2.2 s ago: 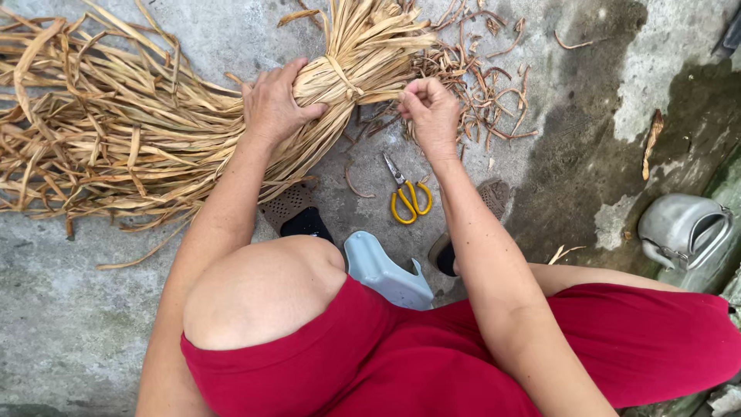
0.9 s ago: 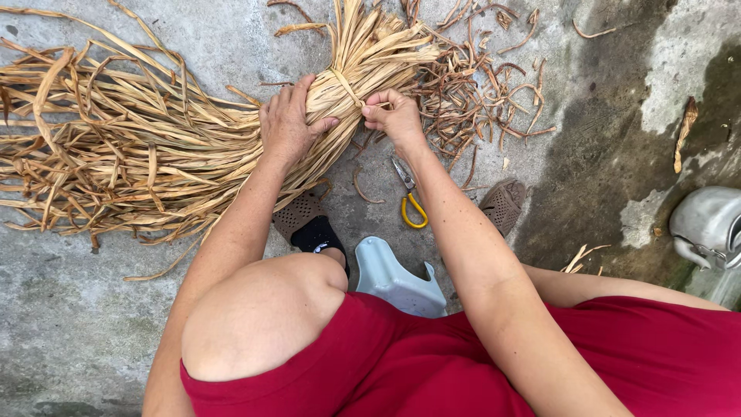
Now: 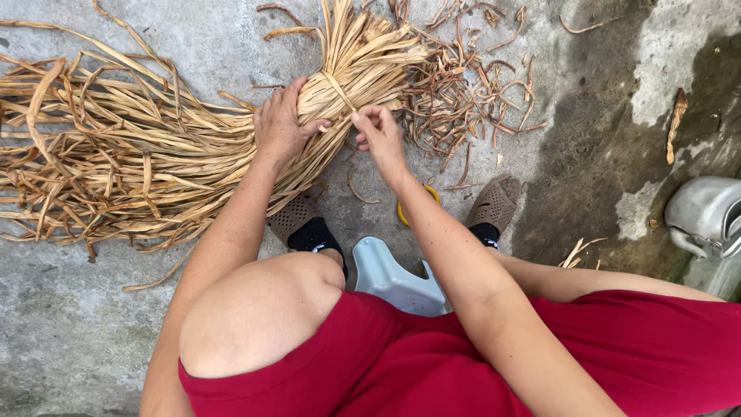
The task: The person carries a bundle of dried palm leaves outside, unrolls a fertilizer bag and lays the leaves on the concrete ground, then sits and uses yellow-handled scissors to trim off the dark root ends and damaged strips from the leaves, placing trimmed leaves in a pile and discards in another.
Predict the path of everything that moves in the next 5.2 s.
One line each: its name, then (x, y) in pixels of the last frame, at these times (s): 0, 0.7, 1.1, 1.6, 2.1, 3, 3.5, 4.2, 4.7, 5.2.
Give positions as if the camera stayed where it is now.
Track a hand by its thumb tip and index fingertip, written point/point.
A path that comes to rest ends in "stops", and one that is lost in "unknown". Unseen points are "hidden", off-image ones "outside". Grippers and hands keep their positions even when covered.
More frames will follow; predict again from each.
yellow-handled scissors: (412, 197) (412, 197) (412, 197) (410, 191) (408, 187) (418, 191) (433, 212) (456, 234) (382, 239) (414, 234)
large bundle of dried palm leaves: (218, 147) (216, 146) (219, 144) (213, 143) (214, 140) (216, 116) (200, 120) (210, 150) stops
small bunch of dried palm leaves: hidden hidden hidden hidden hidden hidden hidden outside (95, 257) (210, 228)
dried leaf binding strip: (340, 93) (340, 100) (324, 74) hidden hidden hidden hidden hidden hidden hidden
left hand: (339, 124)/(306, 69) (338, 131)/(309, 74) (336, 125)/(304, 73) (317, 93)/(275, 35) (333, 173)/(348, 138) (327, 131)/(321, 110) (337, 149)/(330, 125) outside (123, 120)/(142, 146) unknown
right hand: (350, 105)/(355, 108) (344, 140)/(344, 139) (350, 126)/(350, 101) (397, 208)/(417, 188) (408, 209)/(423, 190) (413, 202)/(420, 178) (401, 197)/(413, 174) (407, 192)/(415, 164) (356, 214)/(366, 180) (388, 216)/(390, 186)

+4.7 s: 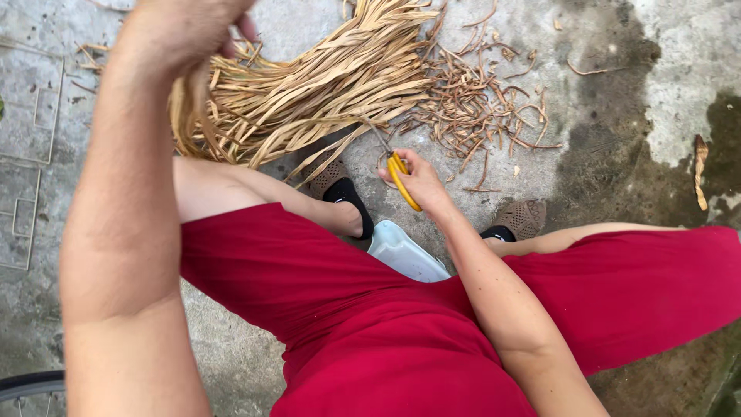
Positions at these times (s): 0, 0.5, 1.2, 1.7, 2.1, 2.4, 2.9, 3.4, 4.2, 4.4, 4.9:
yellow-handled scissors: (393, 161) (418, 148) (491, 135) (516, 140) (511, 148) (504, 157) (510, 161) (531, 162) (520, 160) (503, 167) (500, 168)
small bunch of dried palm leaves: (195, 87) (270, 79) (377, 69) (408, 76) (414, 81) (412, 79) (417, 86) (416, 81) (407, 76) (412, 81) (420, 95)
right hand: (377, 170)/(390, 152) (403, 165)/(409, 149) (449, 167)/(475, 119) (469, 173)/(489, 130) (465, 178)/(482, 137) (466, 183)/(478, 150) (462, 189)/(483, 148) (488, 190)/(497, 151) (469, 184)/(489, 151) (456, 187)/(474, 154) (453, 190)/(469, 156)

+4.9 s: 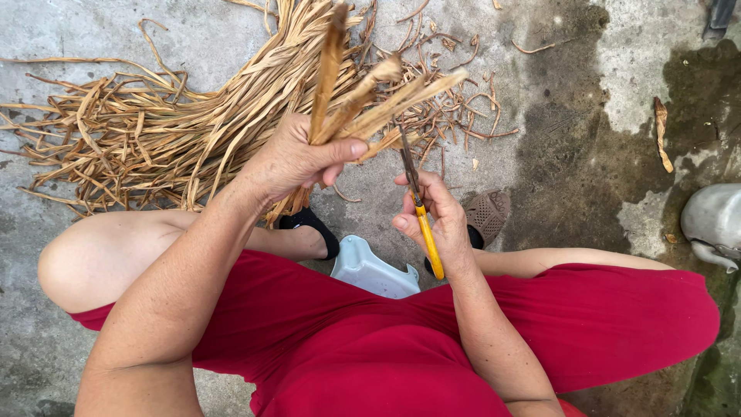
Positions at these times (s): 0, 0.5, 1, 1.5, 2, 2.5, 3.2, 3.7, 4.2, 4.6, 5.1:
yellow-handled scissors: (418, 203) (415, 204) (463, 189) (437, 198) (440, 195) (443, 206) (443, 199) (440, 196) (453, 210) (410, 194) (414, 182)
small bunch of dried palm leaves: (330, 131) (333, 137) (323, 132) (336, 140) (348, 158) (344, 160) (346, 174) (367, 177) (367, 157) (355, 146) (372, 159)
left hand: (361, 145)/(358, 155) (368, 152)/(359, 161) (356, 142)/(351, 152) (361, 141)/(375, 156) (371, 166)/(369, 185) (356, 145)/(369, 172) (366, 161)/(380, 181) (384, 168)/(394, 182) (385, 158)/(389, 118) (366, 142)/(371, 122) (370, 146)/(390, 143)
right hand: (388, 219)/(401, 179) (388, 221)/(400, 191) (428, 196)/(440, 173) (404, 211)/(420, 177) (409, 205)/(422, 175) (406, 217)/(428, 176) (407, 208)/(431, 177) (405, 198)/(436, 165) (413, 209)/(444, 172) (379, 205)/(404, 165) (382, 183)/(425, 146)

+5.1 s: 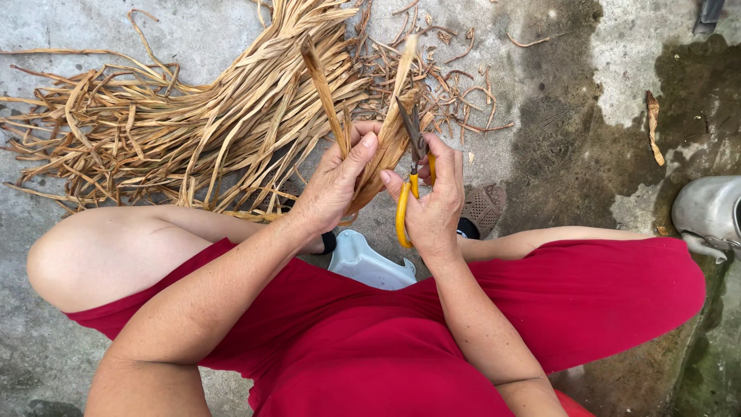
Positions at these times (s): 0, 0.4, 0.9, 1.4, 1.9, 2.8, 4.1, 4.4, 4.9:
yellow-handled scissors: (413, 174) (412, 176) (420, 180) (441, 182) (407, 189) (451, 169) (407, 185) stops
small bunch of dried palm leaves: (370, 151) (377, 158) (376, 158) (370, 151) (353, 141) (384, 168) (356, 148) stops
left hand: (369, 137)/(388, 134) (383, 150)/(396, 144) (384, 155)/(396, 147) (382, 153)/(386, 136) (364, 135)/(368, 127) (406, 189)/(400, 176) (378, 152)/(377, 149) (385, 158)/(380, 153) (382, 154)/(376, 146)
right hand: (381, 174)/(424, 137) (374, 178)/(421, 135) (388, 180)/(415, 154) (405, 181)/(432, 153) (377, 196)/(402, 163) (416, 170)/(442, 145) (370, 200)/(416, 148) (365, 200)/(416, 148) (367, 200)/(409, 154)

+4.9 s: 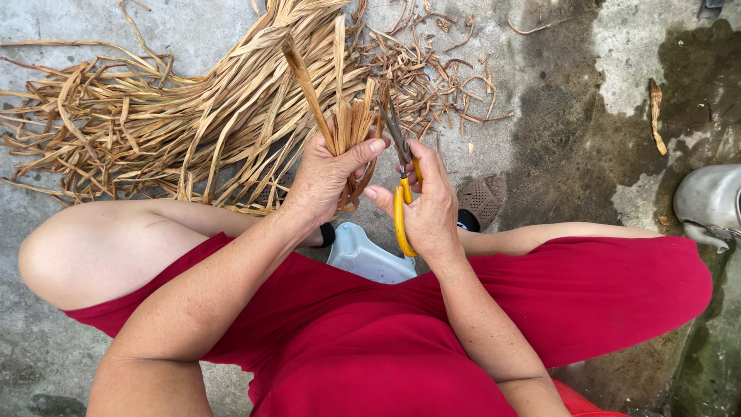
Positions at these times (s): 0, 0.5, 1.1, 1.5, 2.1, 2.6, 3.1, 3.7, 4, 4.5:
yellow-handled scissors: (404, 176) (399, 176) (401, 176) (431, 163) (463, 156) (472, 164) (492, 154) (481, 153) (465, 161) (430, 175)
small bunch of dried palm leaves: (348, 139) (350, 139) (351, 142) (355, 142) (381, 166) (397, 168) (389, 169) (376, 166) (370, 144) (371, 150)
left hand: (379, 145)/(372, 137) (379, 144)/(368, 146) (378, 146)/(374, 145) (382, 150)/(385, 143) (401, 168)/(416, 168) (418, 186)/(400, 165) (403, 184)/(411, 175) (397, 177)/(408, 175) (389, 151)/(401, 141) (384, 153)/(394, 159)
right hand: (364, 192)/(407, 145) (356, 193)/(406, 141) (367, 185)/(400, 147) (395, 165)/(421, 138) (423, 159)/(453, 129) (425, 162)/(467, 135) (450, 156)/(478, 121) (444, 159)/(469, 125) (429, 164)/(460, 123) (388, 179)/(428, 134)

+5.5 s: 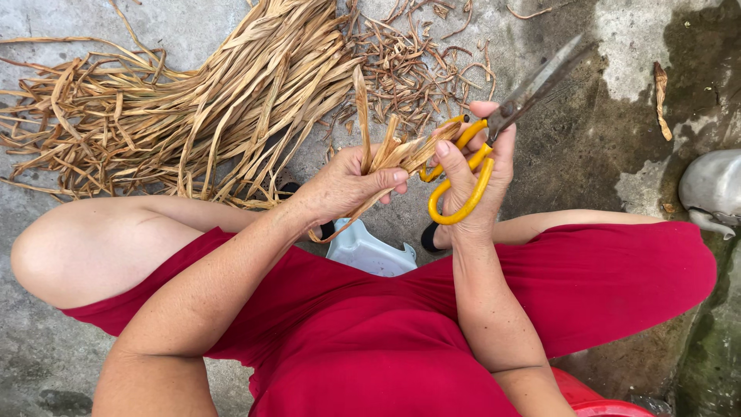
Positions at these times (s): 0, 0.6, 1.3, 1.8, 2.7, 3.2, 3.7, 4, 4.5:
yellow-handled scissors: (486, 141) (428, 162) (462, 141) (449, 153) (421, 162) (467, 130) (389, 133) (467, 121) (454, 134)
small bunch of dried palm leaves: (384, 160) (379, 158) (379, 169) (351, 118) (340, 115) (313, 96) (364, 116) (432, 121) (354, 145)
left hand: (403, 174)/(412, 169) (400, 175)/(406, 166) (404, 188)/(396, 162) (371, 122)/(375, 115) (363, 121)/(366, 119) (338, 97)/(343, 104) (368, 121)/(368, 99) (373, 198)/(401, 196) (105, 70)/(114, 54)
right hand: (438, 144)/(476, 110) (414, 158)/(432, 111) (421, 147)/(450, 111) (410, 164)/(435, 122) (383, 177)/(407, 142) (419, 148)/(448, 111) (355, 153)/(373, 114) (417, 121)/(459, 83) (419, 143)/(452, 97)

